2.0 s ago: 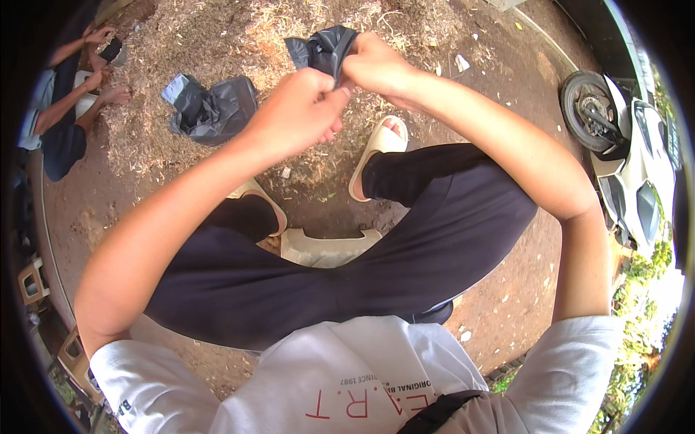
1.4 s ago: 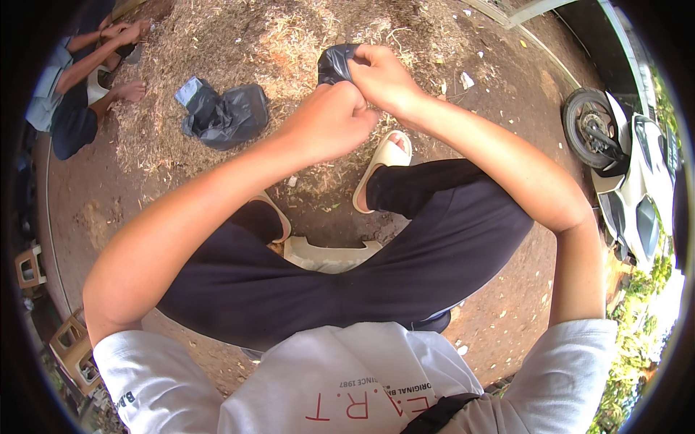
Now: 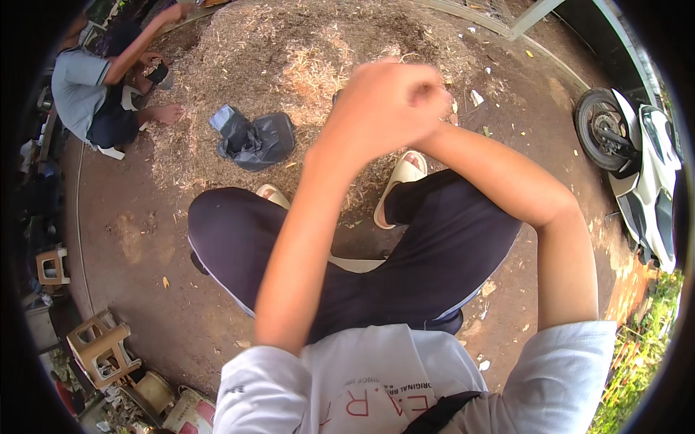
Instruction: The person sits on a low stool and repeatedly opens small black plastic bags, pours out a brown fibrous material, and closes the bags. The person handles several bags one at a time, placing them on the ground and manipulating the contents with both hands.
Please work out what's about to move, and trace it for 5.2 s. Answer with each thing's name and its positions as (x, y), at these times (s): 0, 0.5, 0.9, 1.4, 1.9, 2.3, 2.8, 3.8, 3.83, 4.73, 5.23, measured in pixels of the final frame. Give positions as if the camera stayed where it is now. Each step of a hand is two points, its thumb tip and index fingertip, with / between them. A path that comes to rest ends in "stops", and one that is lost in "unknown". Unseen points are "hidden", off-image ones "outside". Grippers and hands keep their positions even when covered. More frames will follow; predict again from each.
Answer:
small black plastic planting bag: (337, 99) (348, 122) (360, 124) (360, 136) (374, 145) (366, 146) (363, 140) (304, 136) (304, 135) (310, 130) (308, 128)
left hand: (433, 95)/(428, 95) (317, 110)/(329, 110) (327, 130)/(337, 132) (334, 141)/(340, 144) (351, 147)/(355, 149) (340, 150)/(346, 149) (335, 136)/(326, 142) (297, 147)/(292, 150) (297, 146)/(292, 150) (300, 142)/(295, 145) (301, 141)/(295, 145)
right hand: (334, 135)/(346, 114) (358, 125)/(354, 122) (368, 133)/(354, 115) (375, 140)/(360, 130) (365, 151)/(359, 139) (362, 150)/(355, 127) (363, 160)/(369, 145) (357, 176)/(355, 169) (357, 177)/(355, 171) (331, 176)/(313, 157) (346, 146)/(341, 134)

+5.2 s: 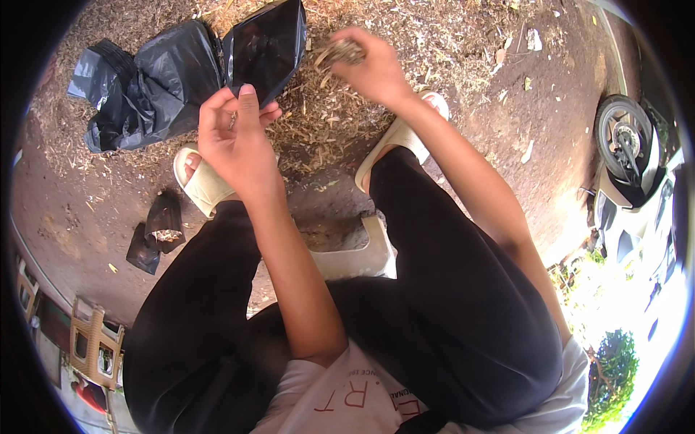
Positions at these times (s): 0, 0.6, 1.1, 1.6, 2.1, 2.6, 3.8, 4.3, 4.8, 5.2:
small black plastic planting bag: (265, 52) (300, 52) (300, 55) (284, 61) (277, 63) (283, 61) (278, 66) (282, 62) (284, 62) (307, 40)
left hand: (249, 87)/(237, 90) (281, 82)/(272, 83) (296, 82)/(287, 81) (252, 90)/(246, 93) (246, 93)/(239, 97) (253, 90)/(246, 94) (248, 95)/(238, 98) (253, 90)/(247, 93) (276, 82)/(264, 81) (304, 84)/(294, 81)
right hand: (334, 69)/(329, 45) (379, 34)/(380, 27) (322, 65)/(319, 50) (358, 15)/outside (330, 21)/(332, 13) (358, 10)/(346, 10) (314, 98)/(320, 60) (342, 46)/(342, 31) (327, 51)/(315, 44) (312, 63)/(312, 34)

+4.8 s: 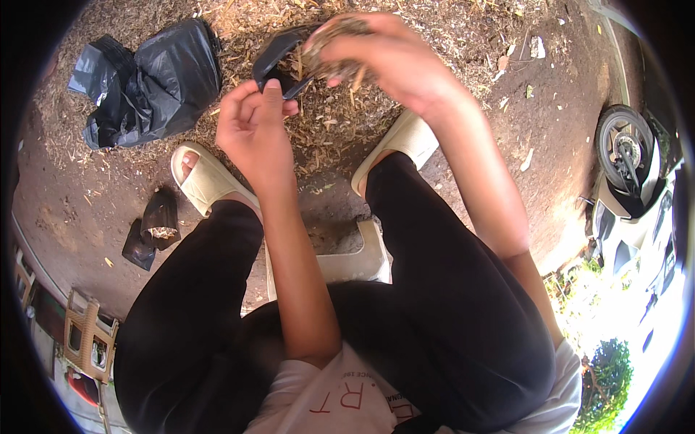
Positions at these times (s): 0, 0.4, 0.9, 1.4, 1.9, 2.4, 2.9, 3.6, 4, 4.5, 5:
small black plastic planting bag: (285, 62) (309, 41) (327, 62) (325, 77) (329, 83) (344, 86) (344, 84) (338, 88) (335, 70) (324, 70) (333, 77)
left hand: (276, 82)/(265, 81) (304, 85)/(295, 81) (314, 92)/(309, 92) (304, 99)/(301, 100) (288, 102)/(282, 108) (315, 97)/(307, 94) (311, 89)/(306, 93) (311, 74)/(307, 82) (309, 78)/(310, 78) (306, 77)/(307, 81) (297, 83)/(280, 80)
right hand: (328, 52)/(316, 45) (313, 64)/(315, 35) (341, 81)/(338, 68) (347, 92)/(330, 80) (294, 64)/(267, 16) (307, 44)/(286, 18) (323, 33)/(308, 13) (375, 61)/(366, 44) (331, 82)/(324, 56) (332, 70)/(327, 51) (378, 101)/(378, 62)

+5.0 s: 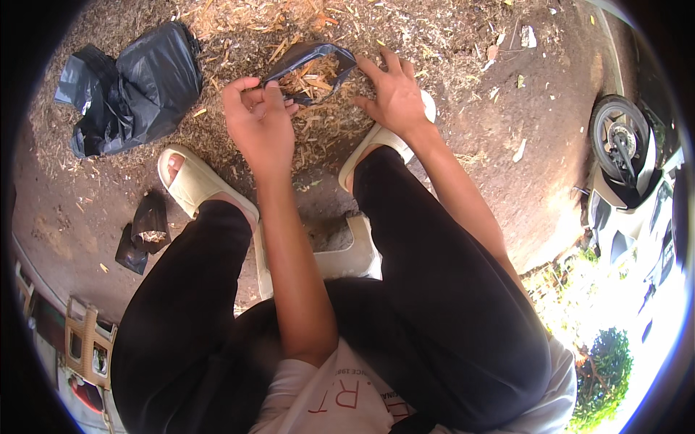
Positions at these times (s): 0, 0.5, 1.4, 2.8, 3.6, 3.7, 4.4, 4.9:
left hand: (273, 82)/(257, 80) (280, 87)/(252, 73) (305, 105)/(274, 74) (278, 79)/(271, 86) (274, 80)/(274, 82) (275, 80)/(274, 82) (264, 84)/(265, 89) (263, 87)/(263, 89)
right hand: (360, 95)/(358, 55) (395, 43)/(388, 37) (320, 81)/(315, 67) (377, 66)/(384, 40) (321, 86)/(298, 72) (328, 90)/(299, 76) (366, 47)/(349, 16) (350, 60)/(351, 43)

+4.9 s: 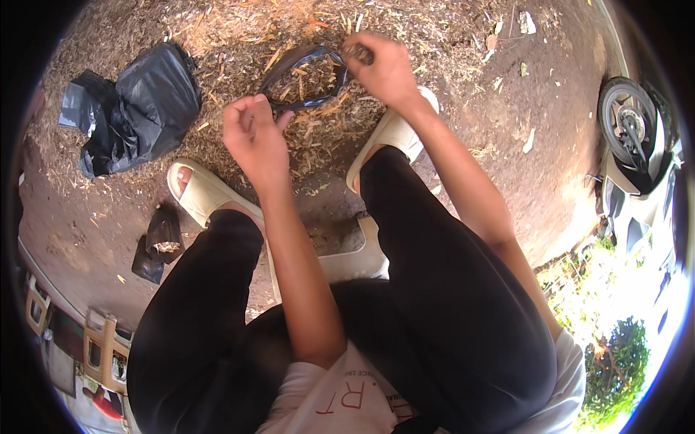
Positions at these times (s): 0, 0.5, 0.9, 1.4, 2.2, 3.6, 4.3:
left hand: (260, 98)/(260, 100) (259, 98)/(260, 103) (265, 95)/(265, 98) (264, 96)/(266, 99) (261, 99)/(262, 104) (261, 100)/(263, 104) (279, 95)/(278, 100)
right hand: (345, 62)/(344, 45) (357, 31)/(364, 16) (309, 92)/(299, 82) (323, 108)/(292, 94) outside outside (317, 75)/(328, 74)

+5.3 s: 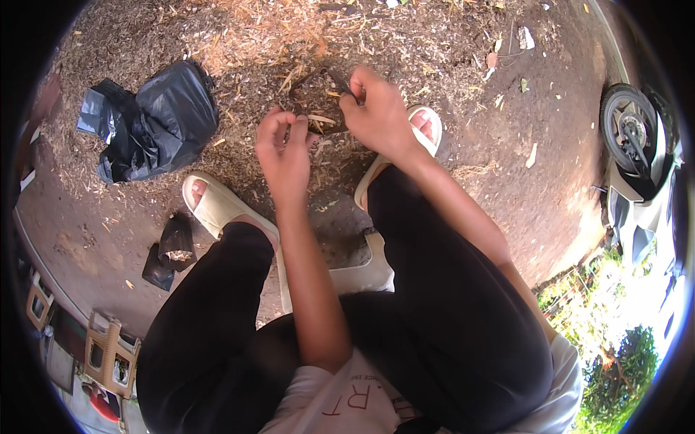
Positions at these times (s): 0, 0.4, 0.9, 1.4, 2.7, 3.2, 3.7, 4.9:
small black plastic planting bag: (321, 101) (326, 86) (311, 96) (284, 85) (126, 230) (102, 248) hidden hidden
left hand: (302, 117)/(300, 118) (303, 108)/(302, 109) (287, 113)/(287, 116) (272, 101)/(274, 105) (132, 222)/(134, 224) (125, 183)/(112, 185) (144, 144)/(142, 141) (167, 122)/(135, 108)
right hand: (345, 93)/(356, 92) (349, 80)/(363, 83) (341, 82)/(352, 89) (335, 58)/(350, 68) (134, 218)/(134, 212) (152, 102)/(149, 102) (141, 101)/(138, 101) (130, 106)/(127, 99)

